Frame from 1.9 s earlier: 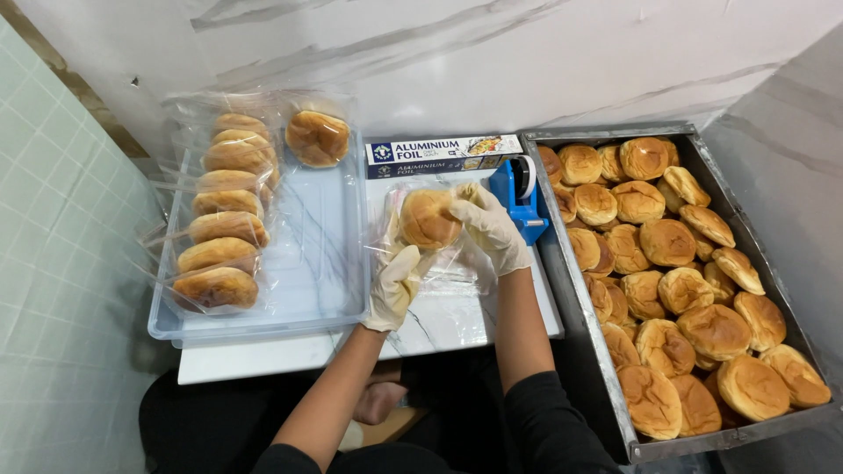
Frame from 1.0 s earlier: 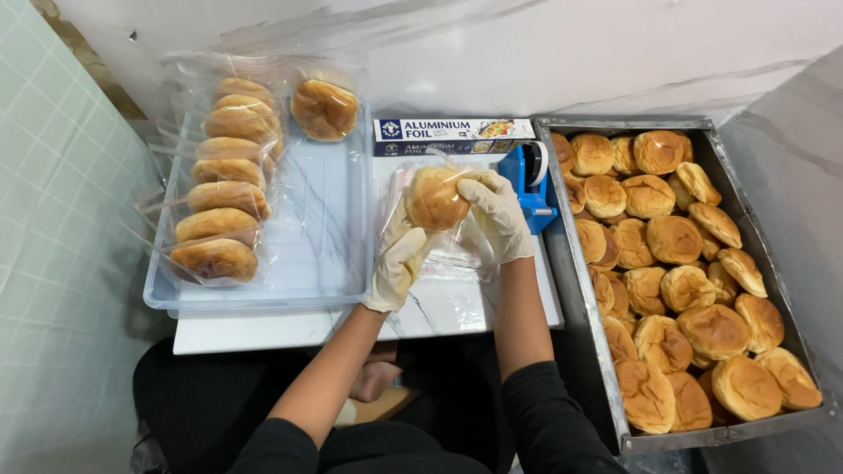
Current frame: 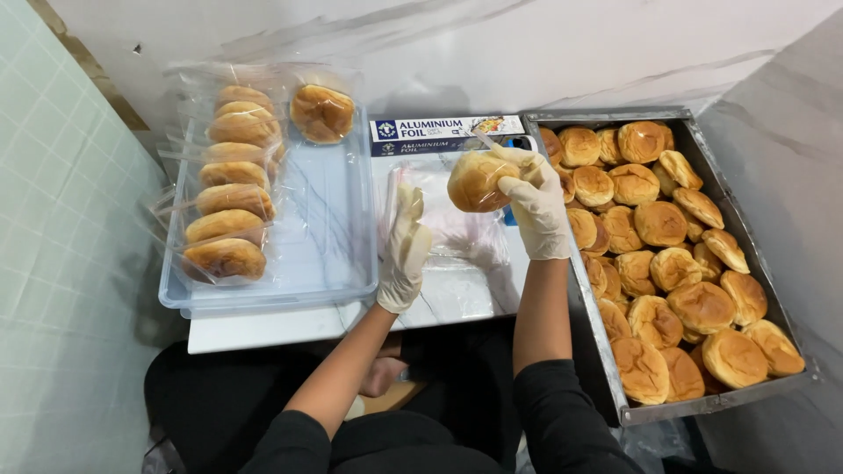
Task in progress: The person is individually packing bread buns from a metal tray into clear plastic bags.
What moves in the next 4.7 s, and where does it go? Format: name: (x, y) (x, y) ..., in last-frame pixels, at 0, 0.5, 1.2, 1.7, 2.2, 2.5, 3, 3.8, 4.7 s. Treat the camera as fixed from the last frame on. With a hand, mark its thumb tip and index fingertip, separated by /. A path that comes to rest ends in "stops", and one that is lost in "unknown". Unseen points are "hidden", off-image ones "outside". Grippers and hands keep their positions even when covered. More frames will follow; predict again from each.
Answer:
bread bun in a clear plastic bag: (479, 182) (453, 209) (412, 219) (403, 210) (396, 211) (393, 202) (377, 221) (394, 225) (405, 252)
left hand: (411, 211)/(399, 176) (410, 184)/(402, 162) (386, 176)/(384, 183) (371, 174)/(375, 171) (367, 173)/(374, 169) (348, 168)/(360, 158) (309, 188)/(321, 189) (350, 224)/(352, 221) (323, 214)/(342, 211)
right hand: (498, 182)/(506, 155) (456, 214)/(463, 173) (418, 227)/(424, 190) (438, 204)/(435, 187) (439, 190)/(432, 175) (468, 173)/(489, 110) (408, 242)/(418, 243) (454, 247)/(411, 228) (472, 258)/(424, 234)

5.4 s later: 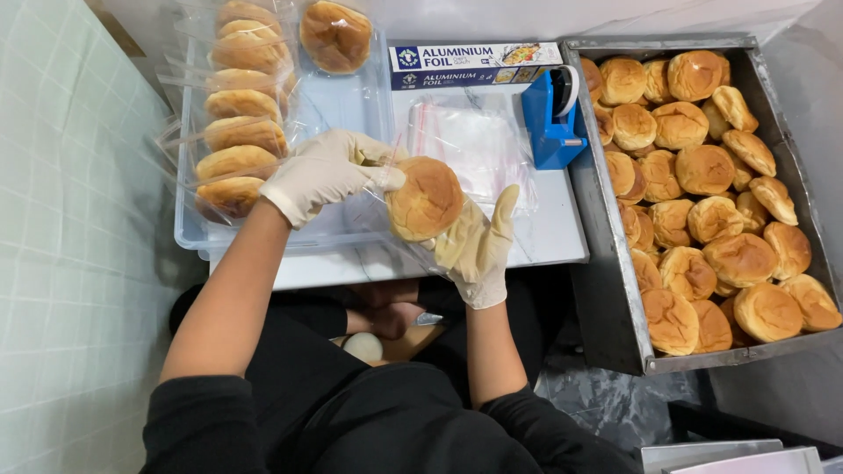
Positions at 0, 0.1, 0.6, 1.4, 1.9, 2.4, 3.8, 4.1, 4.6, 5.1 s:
bread bun in a clear plastic bag: (423, 199) (422, 199) (425, 203) (430, 202) (423, 209) (423, 195) (433, 189) (432, 198) (432, 200) (442, 198)
left hand: (394, 186)/(396, 165) (395, 183)/(396, 162) (402, 171)/(408, 159) (406, 174)/(412, 157) (407, 200)/(417, 179) (422, 176)/(413, 167) (402, 149)/(401, 164) (407, 160)/(398, 154) (416, 171)/(405, 158) (419, 161)/(411, 143)
right hand: (518, 193)/(442, 173) (518, 194)/(445, 175) (524, 197)/(447, 174) (522, 195)/(449, 169) (498, 189)/(455, 161) (504, 183)/(456, 163) (508, 200)/(460, 177) (501, 211)/(441, 182) (507, 208)/(439, 188) (487, 209)/(458, 187)

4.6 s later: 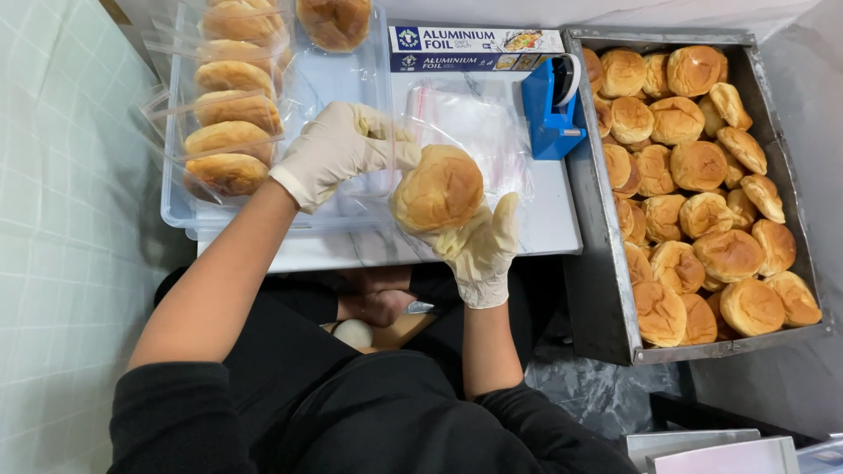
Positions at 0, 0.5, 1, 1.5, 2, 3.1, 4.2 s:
bread bun in a clear plastic bag: (437, 188) (446, 187) (465, 182) (461, 185) (449, 187) (437, 185) (418, 183)
left hand: (423, 157)/(412, 143) (427, 147)/(418, 129) (407, 181)/(414, 93) (399, 173)/(394, 164) (377, 157)/(370, 138) (415, 188)/(409, 152) (389, 180)/(400, 168)
right hand: (512, 199)/(444, 176) (490, 199)/(461, 176) (504, 185)/(474, 162) (489, 206)/(483, 185) (472, 202)/(471, 180) (453, 203)/(462, 168) (471, 141)/(468, 147)

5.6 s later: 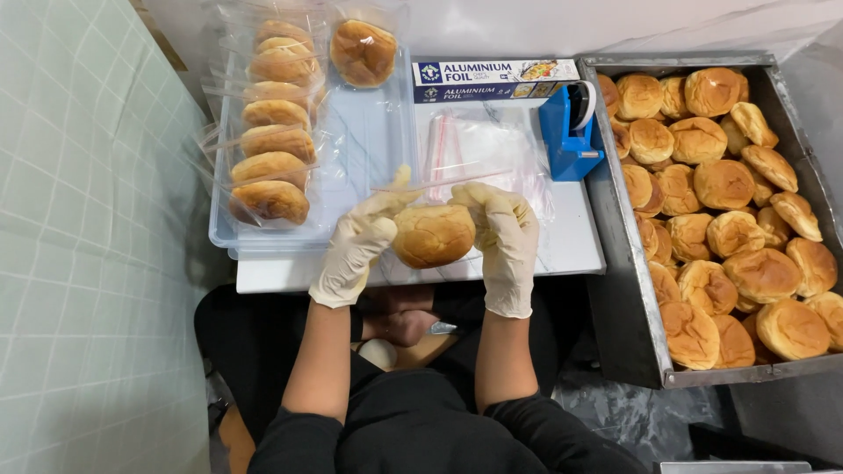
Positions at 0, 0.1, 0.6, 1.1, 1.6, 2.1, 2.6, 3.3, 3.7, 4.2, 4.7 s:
bread bun in a clear plastic bag: (433, 233) (430, 232) (414, 226) (403, 219) (404, 221) (405, 221) (420, 237) (450, 217) (450, 219) (447, 223) (440, 232)
left hand: (396, 225)/(406, 196) (416, 223)/(428, 211) (397, 224)/(397, 192) (374, 216)/(380, 192) (369, 215)/(388, 202) (388, 218)/(393, 191) (403, 229)/(402, 206) (401, 238)/(399, 239) (393, 239)/(395, 243) (400, 219)/(396, 229) (393, 207)/(395, 198)
right hand: (488, 191)/(481, 192) (484, 189)/(478, 191) (520, 189)/(498, 186) (461, 230)/(455, 230) (470, 227)/(455, 203) (488, 201)/(478, 201) (442, 250)/(454, 174) (474, 215)/(492, 168) (476, 219)/(497, 164) (470, 226)/(495, 178) (460, 237)/(485, 180)

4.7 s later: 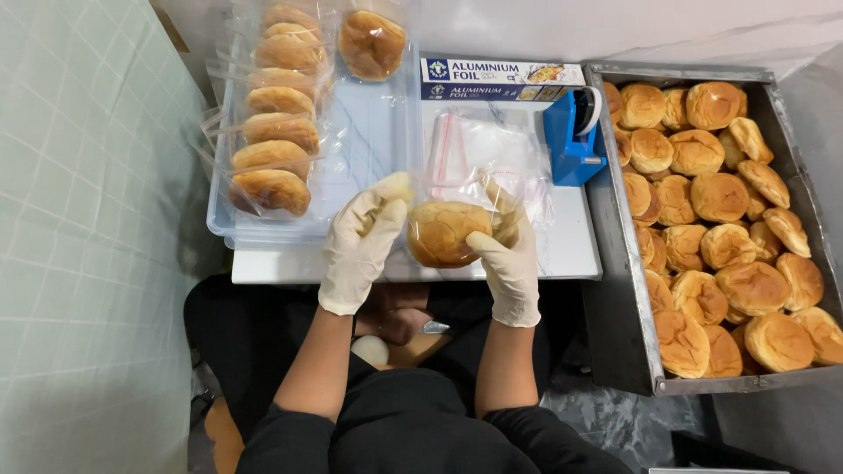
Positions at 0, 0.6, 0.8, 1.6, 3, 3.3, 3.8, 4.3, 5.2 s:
bread bun in a clear plastic bag: (449, 232) (462, 213) (447, 215) (462, 103) (359, 44) stops
left hand: (406, 205)/(408, 195) (377, 213)/(378, 193) (421, 239)/(398, 182) (356, 185)/(342, 152) (355, 159)/(337, 128) (355, 155)/(336, 123) (348, 154)/(330, 126) (356, 157)/(339, 127) (355, 160)/(340, 130)
right hand: (470, 239)/(497, 182) (483, 217)/(499, 172) (474, 222)/(487, 179) (480, 114)/(513, 61) (365, 45)/(376, 10) (371, 39)/outside (394, 19)/outside (367, 83)/(373, 85) (359, 91)/(366, 73)

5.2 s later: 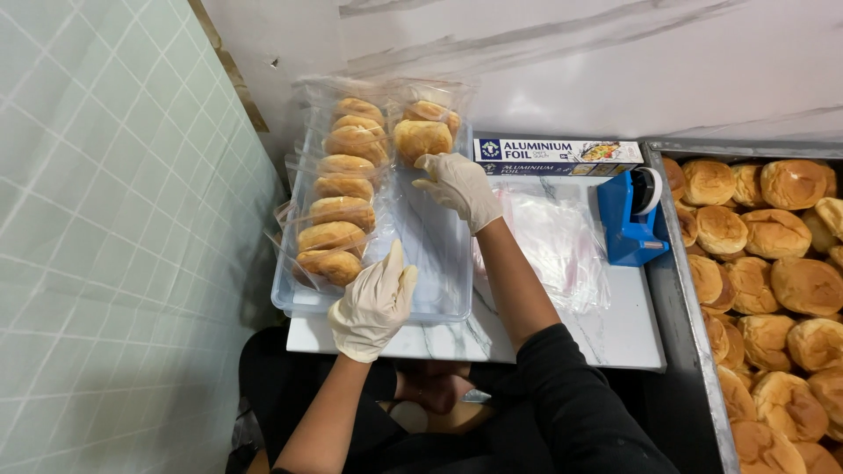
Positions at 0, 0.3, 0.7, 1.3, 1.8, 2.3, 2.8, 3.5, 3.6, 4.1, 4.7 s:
empty clear plastic zip bag: hidden hidden hidden (541, 247) (541, 247) (527, 238) (530, 241) (506, 274) (496, 280) (499, 319) (479, 339)
left hand: (410, 268)/(398, 243) (412, 265)/(398, 242) (419, 271)/(407, 245) (402, 282)/(406, 245) (402, 276)/(398, 243) (405, 277)/(397, 241) (410, 279)/(405, 245) (508, 290)/(465, 228) (493, 286)/(465, 239) (462, 303)/(455, 262) (451, 335)/(463, 322)
right hand: (415, 185)/(422, 166) (422, 187)/(426, 172) (460, 199)/(451, 174) (625, 305)/(622, 283) (564, 237)/(594, 229) (529, 251)/(542, 248) (544, 241)/(555, 225) (492, 266)/(509, 248) (495, 275)/(508, 260) (506, 308)/(548, 263) (511, 335)/(507, 326)

